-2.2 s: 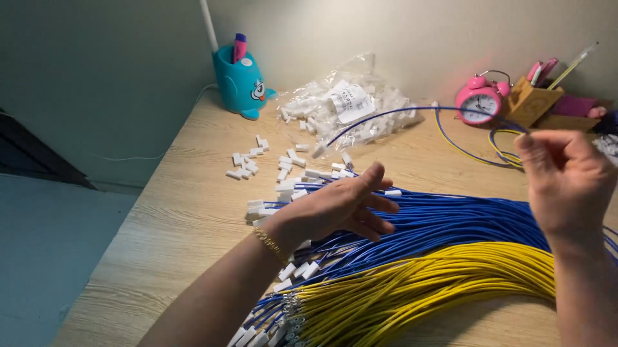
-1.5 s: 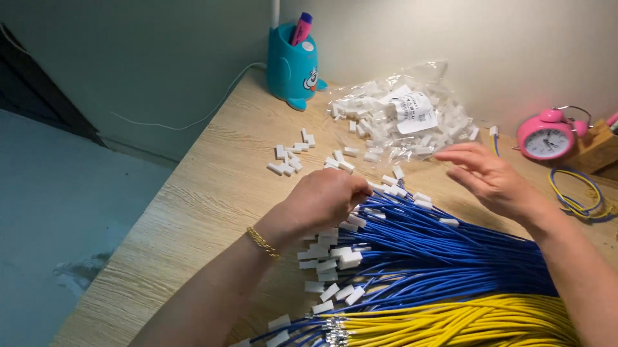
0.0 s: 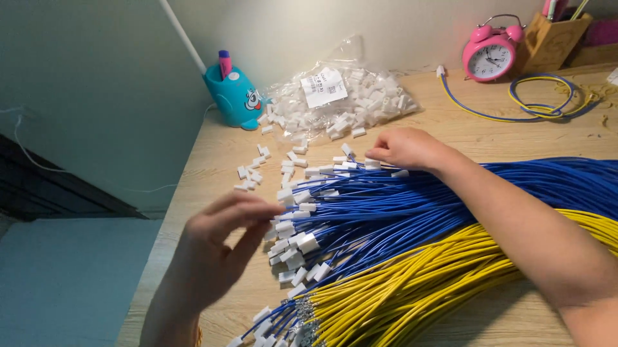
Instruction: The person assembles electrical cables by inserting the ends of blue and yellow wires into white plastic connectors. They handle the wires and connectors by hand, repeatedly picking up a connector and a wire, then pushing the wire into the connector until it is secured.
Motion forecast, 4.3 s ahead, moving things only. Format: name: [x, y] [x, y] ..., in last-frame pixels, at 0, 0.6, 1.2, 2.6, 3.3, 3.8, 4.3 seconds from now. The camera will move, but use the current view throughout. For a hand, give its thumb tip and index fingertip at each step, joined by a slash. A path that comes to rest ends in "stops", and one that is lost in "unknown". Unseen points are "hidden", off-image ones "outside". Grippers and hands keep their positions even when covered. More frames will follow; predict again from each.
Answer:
blue wire with white connector: hidden [407, 286] [332, 171] [363, 177] [380, 182] [382, 188] [390, 191]
yellow wire with metal terminal: hidden hidden hidden [360, 293] [433, 215] [433, 226] [418, 181]
left hand: [271, 225]/[285, 208] [327, 311]/[343, 297] [278, 155]/[285, 129] [322, 143]/[322, 127] [325, 154]/[332, 141] [331, 158]/[331, 144] [334, 161]/[341, 144]
right hand: [367, 154]/[378, 159] [369, 151]/[361, 139] [379, 159]/[377, 161] [342, 291]/[342, 284] [378, 147]/[378, 145] [372, 158]/[371, 157] [375, 162]/[376, 164]

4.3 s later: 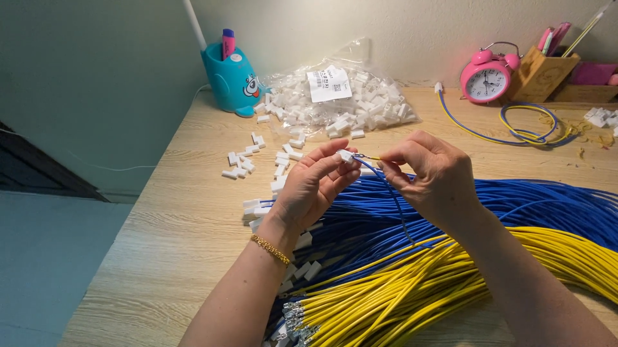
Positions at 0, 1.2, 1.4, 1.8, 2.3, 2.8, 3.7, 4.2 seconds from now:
blue wire with white connector: [391, 193] [394, 197] [391, 200] [396, 222] [396, 230] [390, 208] [391, 218] [391, 218]
yellow wire with metal terminal: [425, 183] [422, 185] [423, 187] [417, 191] [413, 197] [423, 201] [406, 214] [403, 212]
coiled blue and yellow cable with connector: [519, 131] [519, 131] [519, 131] [519, 131] [519, 131] [522, 128] [512, 140] [460, 161]
left hand: [338, 155]/[345, 140] [334, 153]/[340, 139] [337, 155]/[344, 140] [349, 160]/[354, 145] [353, 162]/[357, 147] [347, 163]/[348, 148] [343, 165]/[343, 147] [347, 164]/[349, 144]
right hand: [382, 160]/[384, 162] [375, 161]/[377, 165] [376, 162]/[376, 167] [372, 169]/[376, 173] [368, 173]/[372, 177] [439, 114]/[455, 116] [462, 122]/[459, 122] [425, 173]/[420, 168]

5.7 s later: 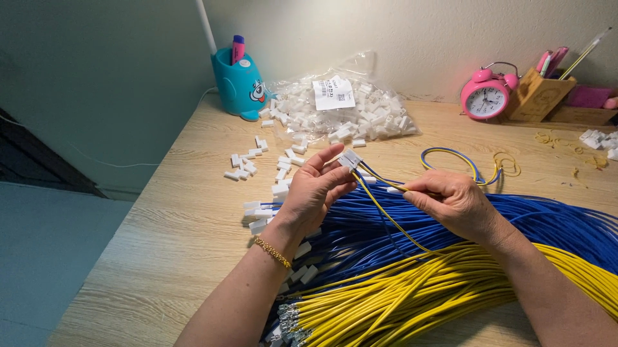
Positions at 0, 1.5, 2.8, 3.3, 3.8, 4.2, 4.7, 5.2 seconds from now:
blue wire with white connector: [384, 224] [384, 223] [385, 226] [384, 229] [383, 236] [343, 245] [341, 249] [339, 253]
yellow wire with metal terminal: [391, 220] [388, 222] [387, 221] [386, 222] [387, 232] [352, 256] [362, 257] [373, 257]
coiled blue and yellow cable with connector: [451, 173] [451, 173] [450, 173] [505, 162] [545, 177] stops
yellow wire with metal terminal: hidden hidden hidden hidden hidden [398, 273] [383, 266] [429, 219]
left hand: [348, 168]/[342, 144] [348, 169]/[343, 147] [348, 168]/[346, 147] [348, 169]/[350, 149] [349, 175]/[356, 150] [314, 233]/[337, 218] [327, 240]/[339, 234] [317, 178]/[329, 169]
right hand: [407, 195]/[402, 193] [406, 196]/[402, 196] [406, 198]/[402, 198] [468, 155]/[469, 150] [436, 173]/[431, 168] [372, 284]/[363, 283] [379, 259]/[376, 266] [395, 156]/[386, 154]

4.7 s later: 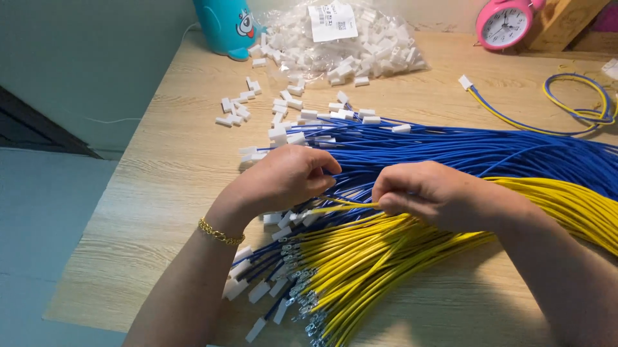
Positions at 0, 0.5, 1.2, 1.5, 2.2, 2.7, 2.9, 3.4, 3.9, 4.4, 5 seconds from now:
yellow wire with metal terminal: [386, 204] [435, 156] [434, 152] [435, 151] [432, 161] [443, 131] [440, 131] [440, 131] [438, 131] [437, 131] [434, 134]
blue wire with white connector: hidden hidden [341, 127] [341, 121] [361, 102] [382, 109] [380, 107] [377, 107] [375, 101] stops
left hand: [327, 181]/[340, 175] [315, 117]/[328, 107] [310, 135]/[314, 128] [315, 124]/[320, 117] [300, 73]/[308, 59] [339, 87]/[352, 84] [337, 85]/[352, 85] [332, 93]/[341, 82] [336, 98]/[344, 82] stops
right hand: [383, 197]/[379, 204] [401, 87]/[391, 86] [403, 74]/[394, 70] [420, 66]/[410, 57] [394, 93]/[391, 84] [391, 96]/[395, 89] [391, 96]/[391, 90] [391, 96]/[390, 91] [388, 99]/[389, 99] [387, 102]/[390, 102] [385, 107]/[387, 105]

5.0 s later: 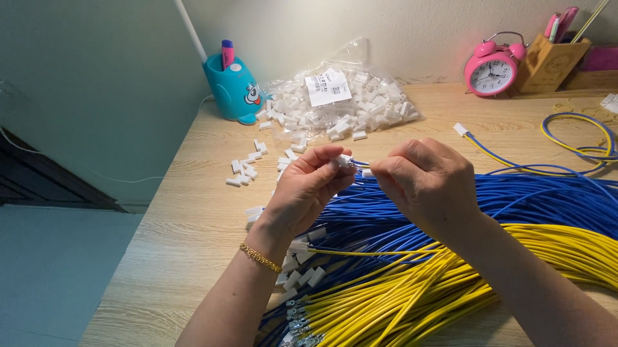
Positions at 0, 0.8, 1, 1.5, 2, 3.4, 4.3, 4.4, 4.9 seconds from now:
yellow wire with metal terminal: [425, 193] [423, 195] [424, 196] [425, 194] [393, 186] [377, 220] stops
blue wire with white connector: [365, 164] [367, 165] [368, 166] [369, 167] [369, 184] hidden hidden hidden hidden
blue wire with white connector: hidden hidden hidden hidden hidden [376, 182] [383, 180] [384, 178] [388, 171]
yellow wire with metal terminal: hidden hidden hidden hidden hidden hidden [388, 320] [391, 307] [413, 156]
left hand: [336, 161]/[341, 146] [347, 167]/[352, 155] [346, 167]/[352, 157] [351, 171]/[352, 150] [338, 185]/[348, 164] [366, 174]/[366, 169] [356, 176]/[354, 172] [356, 175]/[354, 172] [350, 174]/[358, 167]
right hand: [375, 170]/[376, 169] [373, 173]/[374, 172] [375, 172]/[375, 171] [377, 171]/[375, 170] [388, 160]/[383, 163] [361, 180]/[359, 179] [387, 316]/[403, 315] [385, 318]/[398, 313] [401, 165]/[400, 161]

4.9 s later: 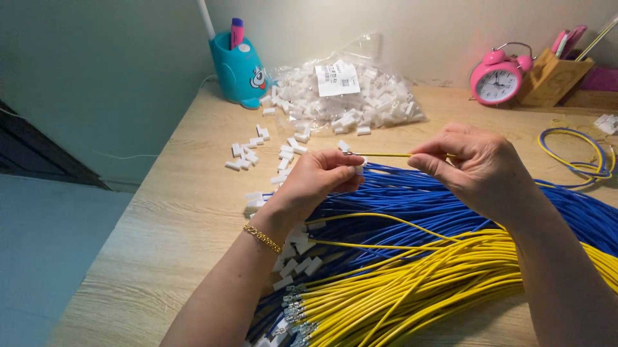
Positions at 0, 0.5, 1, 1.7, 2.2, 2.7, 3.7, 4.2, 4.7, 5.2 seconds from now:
blue wire with white connector: [394, 169] [391, 170] [376, 172] [379, 178] [377, 179] [372, 176] [377, 191] [378, 218] stops
yellow wire with metal terminal: [425, 155] [432, 159] [424, 166] [431, 172] [424, 174] [462, 159] [416, 186] [399, 195] stops
blue wire with white connector: hidden hidden hidden hidden hidden hidden [394, 167] [378, 167] [377, 166] [378, 177]
left hand: [357, 168]/[364, 162] [356, 167]/[362, 160] [355, 168]/[359, 166] [356, 174]/[362, 163] [357, 175]/[363, 163] [355, 174]/[365, 163] [349, 190]/[362, 181] [356, 217]/[364, 214] [361, 165]/[352, 143] [357, 171]/[359, 166]
right hand: [411, 163]/[410, 158] [419, 166]/[416, 164] [386, 168]/[391, 165] [400, 177]/[406, 179] [391, 179]/[396, 180] [383, 174]/[384, 179] [407, 137]/[407, 141] [384, 167]/[388, 171] [383, 166]/[385, 167] [387, 304]/[390, 305]

